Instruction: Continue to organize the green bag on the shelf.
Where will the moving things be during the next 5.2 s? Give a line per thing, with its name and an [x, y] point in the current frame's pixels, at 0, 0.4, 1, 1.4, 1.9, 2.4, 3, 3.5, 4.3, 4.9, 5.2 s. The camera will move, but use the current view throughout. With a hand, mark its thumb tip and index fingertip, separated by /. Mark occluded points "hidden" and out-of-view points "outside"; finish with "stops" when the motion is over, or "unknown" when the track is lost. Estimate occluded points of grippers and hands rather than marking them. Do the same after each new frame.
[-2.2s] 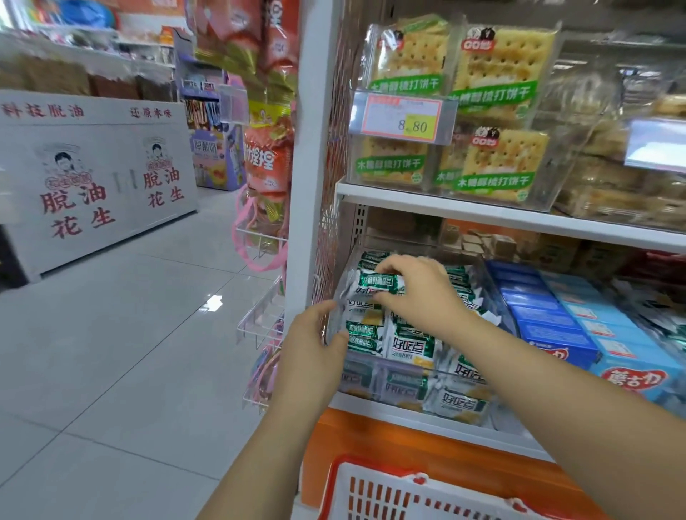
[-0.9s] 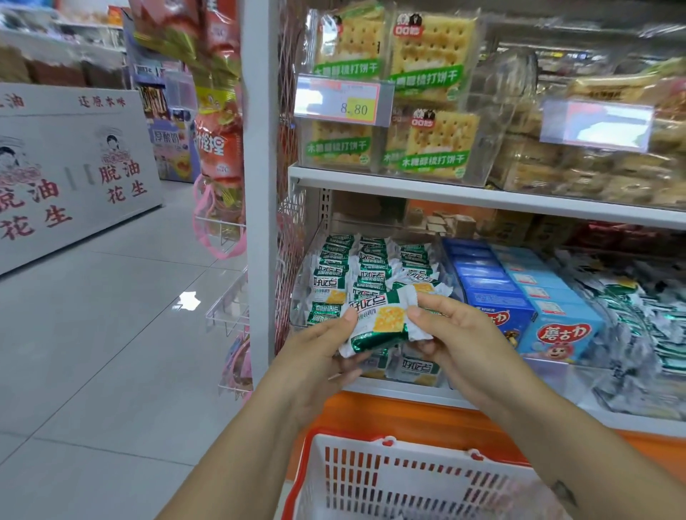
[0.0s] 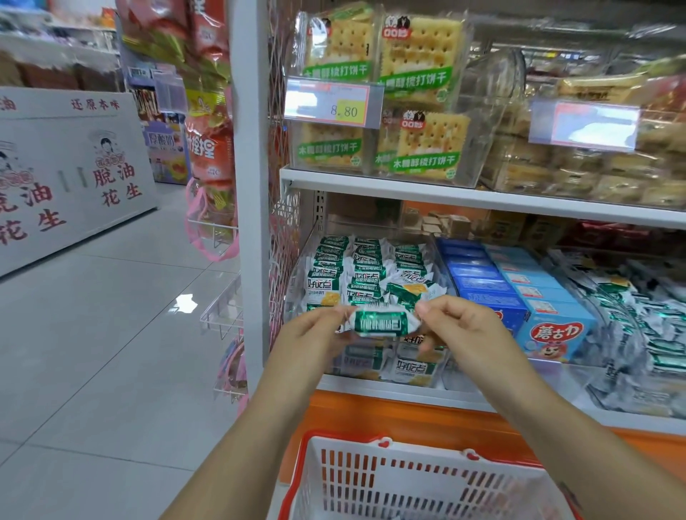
green and white biscuit packet: [379, 321] [381, 324] [390, 330] [412, 273] [411, 270] stops
green and white biscuit packet: [322, 288] [322, 288] [322, 288] [322, 288] [322, 288] [320, 285] [348, 299] [354, 304] [360, 310] [357, 310] [364, 313]
left hand: [347, 305]/[364, 309] [365, 326]/[343, 286] [361, 318]/[358, 306] [301, 299]/[297, 279] [298, 309]/[287, 286] [295, 307]/[288, 285] [334, 302]/[340, 285] [337, 299]/[340, 292] [329, 312]/[332, 307] [338, 311]/[324, 293] [352, 329]/[350, 297]
right hand: [415, 302]/[405, 321] [404, 339]/[409, 332] [393, 347]/[390, 320] [421, 257]/[420, 253] [371, 269]/[370, 244] [324, 284]/[324, 271] [352, 306]/[351, 270] [375, 285]/[378, 291] [381, 304]/[373, 300] [377, 320]/[383, 314] [387, 332]/[394, 321]

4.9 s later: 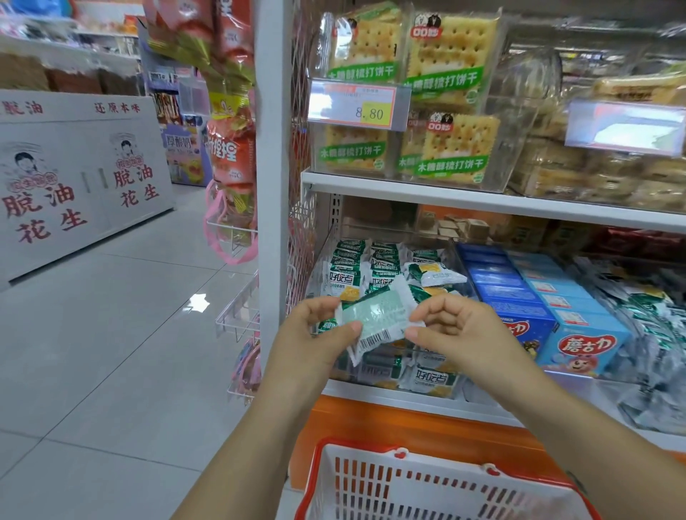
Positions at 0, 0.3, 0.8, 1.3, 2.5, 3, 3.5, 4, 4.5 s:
green and white biscuit packet: [379, 318] [386, 322] [397, 326] [378, 309] [410, 263] stops
green and white biscuit packet: [342, 282] [342, 282] [342, 282] [342, 282] [342, 285] [357, 281] [381, 324] [365, 326] [379, 319]
left hand: [360, 319]/[345, 300] [374, 338]/[372, 305] [368, 309]/[377, 320] [364, 305]/[367, 301] [303, 306]/[302, 287] [328, 298]/[315, 264] [363, 311]/[371, 306] [341, 300]/[354, 319] [355, 320]/[344, 317]
right hand: [400, 329]/[407, 323] [410, 342]/[418, 331] [397, 338]/[390, 315] [379, 340]/[381, 291] [340, 286]/[340, 267] [351, 289]/[342, 271] [397, 320]/[398, 318] [393, 319]/[393, 339] [407, 310]/[420, 326]

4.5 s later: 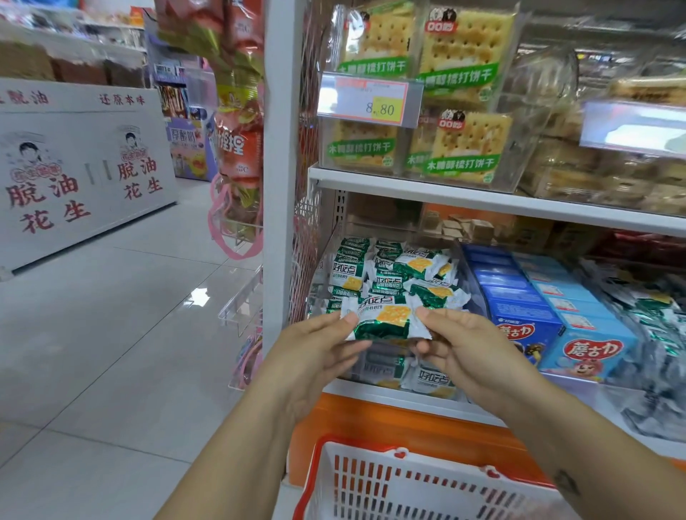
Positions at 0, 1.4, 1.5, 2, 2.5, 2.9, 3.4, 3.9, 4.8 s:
green and white biscuit packet: [384, 318] [384, 335] [381, 332] [415, 312] [418, 307] [451, 271] stops
green and white biscuit packet: [345, 273] [345, 273] [345, 273] [345, 273] [345, 273] [345, 273] [345, 273] [339, 273] [429, 342]
left hand: [360, 319]/[348, 315] [375, 327]/[374, 295] [367, 317]/[361, 290] [392, 294]/[391, 298] [394, 313]/[397, 305] [310, 291]/[312, 275] [311, 301]/[310, 281] [310, 294]/[311, 281] [406, 347]/[413, 315]
right hand: [412, 309]/[425, 327] [410, 344]/[414, 333] [406, 337]/[410, 320] [417, 322]/[412, 314] [416, 337]/[429, 292] [442, 285]/[461, 277] [352, 270]/[352, 243] [343, 277]/[347, 262] [445, 346]/[456, 344]

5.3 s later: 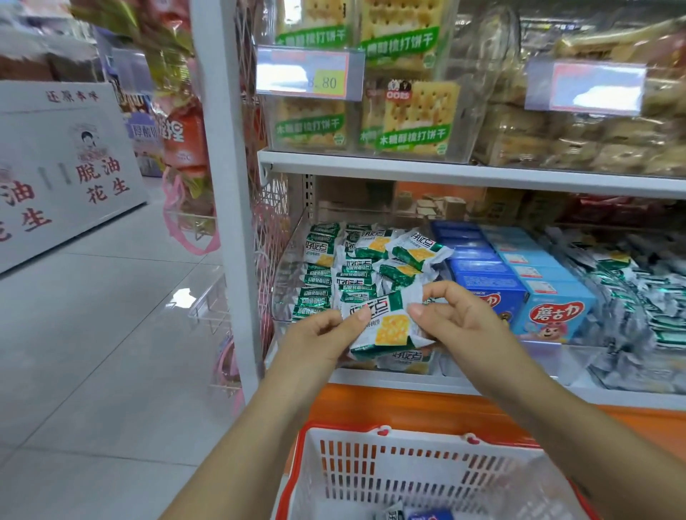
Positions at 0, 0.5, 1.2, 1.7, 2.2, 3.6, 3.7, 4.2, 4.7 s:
green and white biscuit packet: [318, 251] [318, 251] [318, 251] [318, 251] [318, 251] [309, 246] [310, 248] [306, 243] [326, 297]
left hand: [387, 305]/[360, 336] [359, 322]/[360, 327] [349, 291]/[366, 301] [368, 316]/[348, 306] [371, 314]/[374, 302] [270, 292]/[270, 280] [270, 293]/[270, 281] [275, 291]/[271, 280] [335, 302]/[334, 272]
right hand: [405, 304]/[405, 299] [406, 316]/[398, 309] [409, 300]/[407, 314] [403, 330]/[407, 319] [385, 314]/[392, 287] [313, 260]/[323, 233] [318, 262]/[329, 243] [322, 247]/[313, 228] [338, 310]/[325, 282]

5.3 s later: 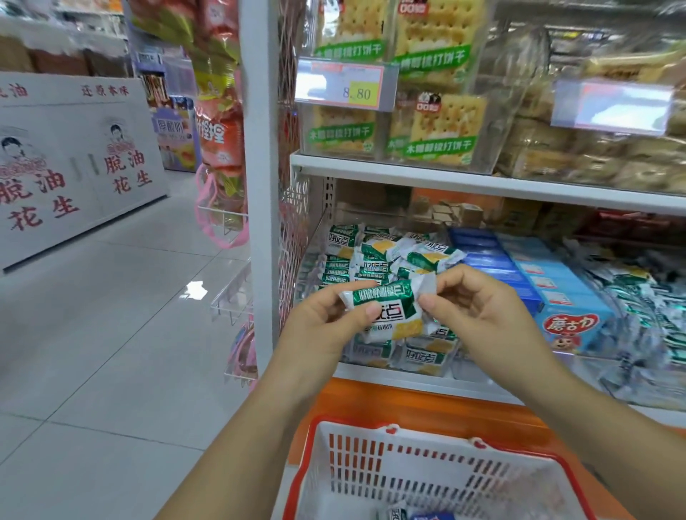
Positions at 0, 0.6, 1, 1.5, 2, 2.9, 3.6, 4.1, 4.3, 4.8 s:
green and white biscuit packet: [390, 309] [396, 316] [394, 320] [392, 311] [386, 314] [376, 260] [380, 274] stops
green and white biscuit packet: [342, 238] [342, 238] [342, 238] [342, 238] [342, 238] [342, 238] [338, 235] [353, 280] [366, 306] [378, 312]
left hand: [376, 307]/[381, 287] [368, 317]/[371, 312] [362, 321]/[368, 315] [360, 301]/[374, 298] [377, 312]/[363, 285] [281, 276]/[287, 267] [287, 272]/[291, 276] [332, 289]/[335, 270] [343, 303]/[347, 300] [351, 297]/[353, 308]
right hand: [415, 298]/[420, 300] [415, 298]/[409, 293] [416, 305]/[409, 296] [421, 289]/[414, 315] [403, 327]/[412, 310] [362, 254]/[366, 242] [342, 244]/[337, 223] [353, 293]/[337, 260] [383, 307]/[384, 277] [406, 288]/[407, 289]

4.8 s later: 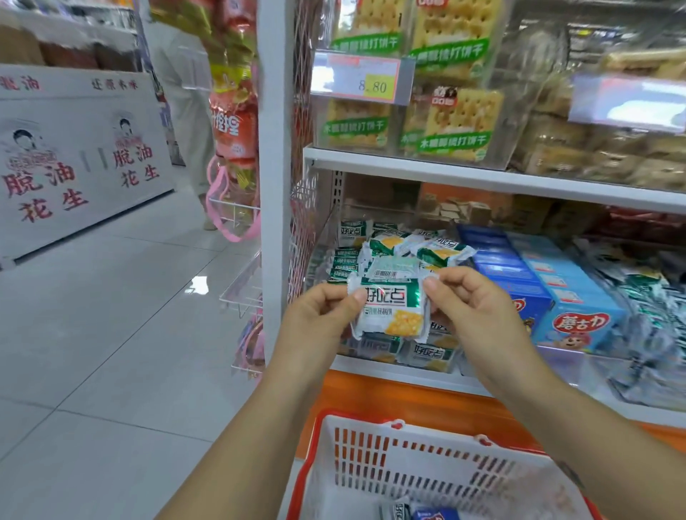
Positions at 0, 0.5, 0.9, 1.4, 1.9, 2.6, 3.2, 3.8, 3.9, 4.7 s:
green and white biscuit packet: [389, 306] [397, 302] [400, 302] [392, 299] [392, 309] [426, 266] [418, 240] hidden hidden hidden
green and white biscuit packet: [353, 233] [353, 233] [353, 233] [353, 233] [353, 233] [353, 233] [353, 233] [350, 233] [351, 236] [372, 275]
left hand: [362, 290]/[364, 301] [372, 299]/[372, 301] [363, 313]/[371, 301] [352, 296]/[366, 302] [372, 306]/[361, 276] [360, 273]/[354, 257] [298, 270]/[300, 261] [290, 266]/[303, 268] [290, 266]/[303, 268] [353, 287]/[352, 262]
right hand: [418, 282]/[419, 283] [422, 300]/[423, 312] [431, 300]/[437, 306] [432, 295]/[423, 309] [411, 318]/[424, 314] [423, 286]/[438, 263] [395, 243]/[398, 222] [345, 246]/[342, 216] [348, 244]/[342, 218] [365, 283]/[355, 257]

